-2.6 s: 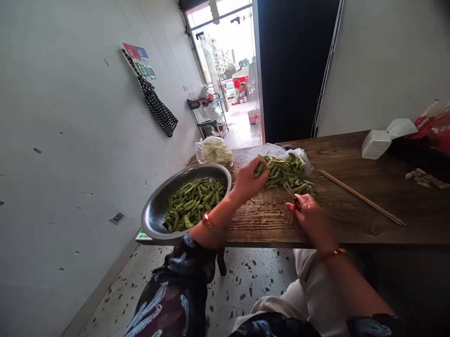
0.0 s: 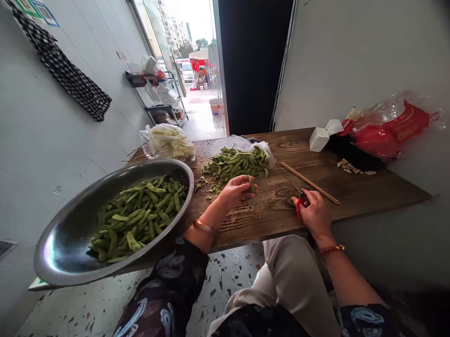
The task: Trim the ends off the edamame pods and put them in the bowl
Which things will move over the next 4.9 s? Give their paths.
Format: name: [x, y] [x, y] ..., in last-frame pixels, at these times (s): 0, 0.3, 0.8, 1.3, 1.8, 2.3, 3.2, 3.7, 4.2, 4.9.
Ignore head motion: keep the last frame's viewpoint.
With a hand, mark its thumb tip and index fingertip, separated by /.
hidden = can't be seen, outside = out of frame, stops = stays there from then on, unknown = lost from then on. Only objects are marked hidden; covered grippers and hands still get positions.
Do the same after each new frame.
red-handled scissors: [302, 198] [303, 201] [270, 172] [256, 166] [246, 177] stops
green edamame pod: [252, 183] [245, 179] [243, 176] [240, 176] [235, 174] [239, 176] stops
left hand: [253, 183]/[254, 179] [249, 182]/[249, 178] [248, 183]/[248, 174] [241, 174]/[243, 174] [241, 173]/[236, 174] [245, 177]/[244, 175] [241, 174]/[237, 175] [234, 170]/[231, 172] [239, 172]/[236, 174] [238, 172]/[235, 174]
right hand: [294, 197]/[300, 190] [293, 200]/[301, 192] [263, 176]/[265, 167] [249, 168]/[251, 160] [243, 185]/[242, 175] [242, 187]/[240, 177] [244, 183]/[244, 178] stops

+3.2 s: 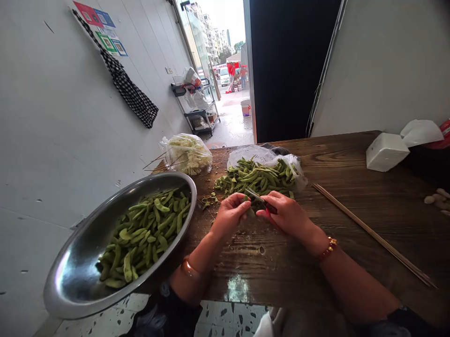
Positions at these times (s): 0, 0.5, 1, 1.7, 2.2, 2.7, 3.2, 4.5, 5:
red-handled scissors: [263, 203] [265, 205] [266, 202] [266, 204] [277, 196] [275, 198] [268, 201] [261, 206] [266, 204]
green edamame pod: [251, 202] [250, 199] [252, 200] [251, 200] [231, 203] hidden hidden hidden hidden
green edamame pod: hidden hidden hidden hidden hidden [249, 209] [247, 197] [247, 204] [239, 197]
left hand: [253, 203]/[250, 202] [245, 198]/[242, 197] [250, 201]/[249, 200] [249, 201]/[248, 200] [234, 191]/[230, 196] [249, 214]/[249, 213] [252, 202]/[252, 202] [254, 205]/[253, 208] [242, 195]/[237, 195]
right hand: [258, 213]/[259, 204] [257, 215]/[257, 200] [259, 210]/[261, 200] [258, 212]/[260, 202] [265, 203]/[267, 194] [266, 202]/[267, 193] [260, 211]/[262, 199] [258, 216]/[260, 210] [258, 213]/[259, 199]

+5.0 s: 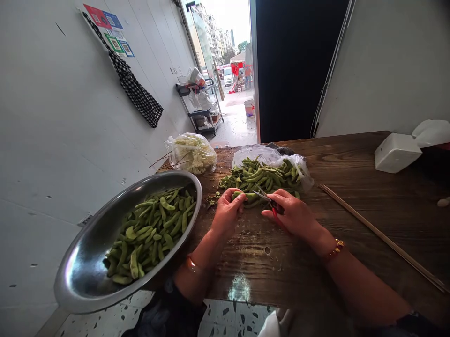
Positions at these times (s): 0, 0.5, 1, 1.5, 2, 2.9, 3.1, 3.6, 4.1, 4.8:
left hand: [247, 193]/[242, 194] [253, 198]/[247, 200] [250, 195]/[245, 199] [243, 193]/[239, 197] [252, 210]/[254, 206] [262, 206]/[258, 202] [262, 205]/[259, 203] [264, 205]/[260, 205] [263, 205]/[263, 203] [261, 204]/[259, 207]
right hand: [262, 212]/[264, 199] [261, 215]/[263, 200] [262, 214]/[266, 208] [266, 207]/[268, 198] [269, 205]/[270, 196] [263, 215]/[263, 203] [263, 214]/[263, 204] [263, 215]/[263, 205] [262, 218]/[263, 206] [263, 215]/[265, 210]

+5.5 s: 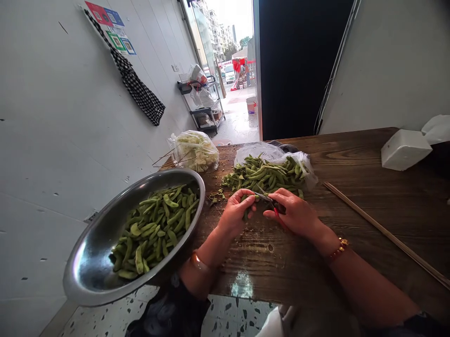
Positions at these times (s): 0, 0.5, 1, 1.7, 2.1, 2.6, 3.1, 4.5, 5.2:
red-handled scissors: [273, 203] [273, 202] [294, 187] [282, 193] [281, 195] [279, 194] [275, 202] [275, 201] [272, 204]
green edamame pod: [251, 202] [251, 202] [241, 205] hidden hidden hidden hidden hidden hidden
green edamame pod: hidden hidden [276, 207] [271, 212] [268, 216] [264, 213] [251, 198] [258, 199] [262, 206]
left hand: [257, 197]/[254, 196] [260, 198]/[258, 200] [246, 191]/[243, 196] [270, 216]/[275, 210] [270, 221]/[273, 218] [263, 218]/[267, 218] [256, 197]/[256, 196] [257, 196]/[256, 196] [264, 201]/[263, 201]
right hand: [265, 213]/[267, 200] [266, 211]/[269, 203] [286, 191]/[287, 182] [278, 200]/[277, 188] [276, 201]/[275, 190] [275, 200]/[275, 189] [268, 213]/[268, 199] [267, 210]/[269, 202] [266, 214]/[265, 203]

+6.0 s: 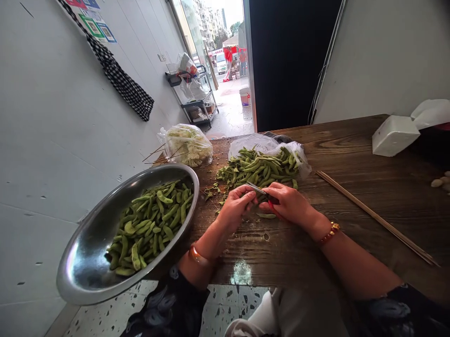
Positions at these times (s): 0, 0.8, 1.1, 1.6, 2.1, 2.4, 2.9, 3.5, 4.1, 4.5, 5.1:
red-handled scissors: [266, 195] [274, 186] [274, 186] [275, 189] [273, 189] [272, 189] [272, 190] [269, 193] [266, 198] [264, 198] [269, 193]
green edamame pod: [266, 215] [268, 214] [257, 199] [252, 202] [250, 195] [252, 195] [253, 195] [250, 193] [250, 196] [249, 197] [250, 190]
left hand: [258, 192]/[257, 194] [267, 218]/[268, 215] [257, 194]/[256, 199] [255, 208]/[252, 207] [258, 194]/[254, 197] [256, 193]/[258, 191] [254, 192]/[258, 190] [256, 192]/[254, 196] [262, 196]/[263, 197] [262, 198]/[262, 200] [248, 187]/[246, 187]
right hand: [260, 206]/[262, 199] [265, 194]/[266, 184] [264, 196]/[265, 185] [265, 194]/[267, 183] [264, 196]/[265, 185] [264, 196]/[265, 185] [263, 198]/[264, 187] [262, 203]/[262, 193] [261, 207]/[260, 200] [261, 208]/[263, 205] [261, 203]/[261, 190]

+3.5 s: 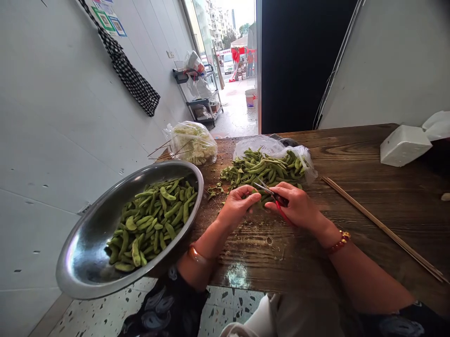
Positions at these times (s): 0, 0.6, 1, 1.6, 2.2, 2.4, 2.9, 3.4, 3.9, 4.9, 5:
red-handled scissors: [274, 196] [271, 200] [269, 200] [274, 195] [275, 199] [275, 200] [271, 197] [285, 186] [284, 188] [278, 193] [275, 198]
green edamame pod: hidden hidden hidden hidden hidden hidden hidden [269, 199] [264, 194] [259, 191] [258, 193]
left hand: [262, 194]/[259, 198] [267, 199]/[268, 199] [267, 201]/[266, 202] [254, 189]/[251, 188] [260, 194]/[257, 194] [263, 196]/[259, 197] [257, 190]/[253, 191] [263, 203]/[260, 203] [259, 203]/[259, 205] [265, 196]/[260, 196] [265, 196]/[262, 196]
right hand: [266, 206]/[266, 195] [265, 209]/[264, 203] [265, 211]/[267, 208] [265, 206]/[266, 192] [263, 208]/[266, 193] [262, 208]/[266, 197] [263, 206]/[264, 197] [275, 191]/[275, 182] [273, 191]/[273, 183] [268, 201]/[267, 190] [265, 206]/[264, 194]

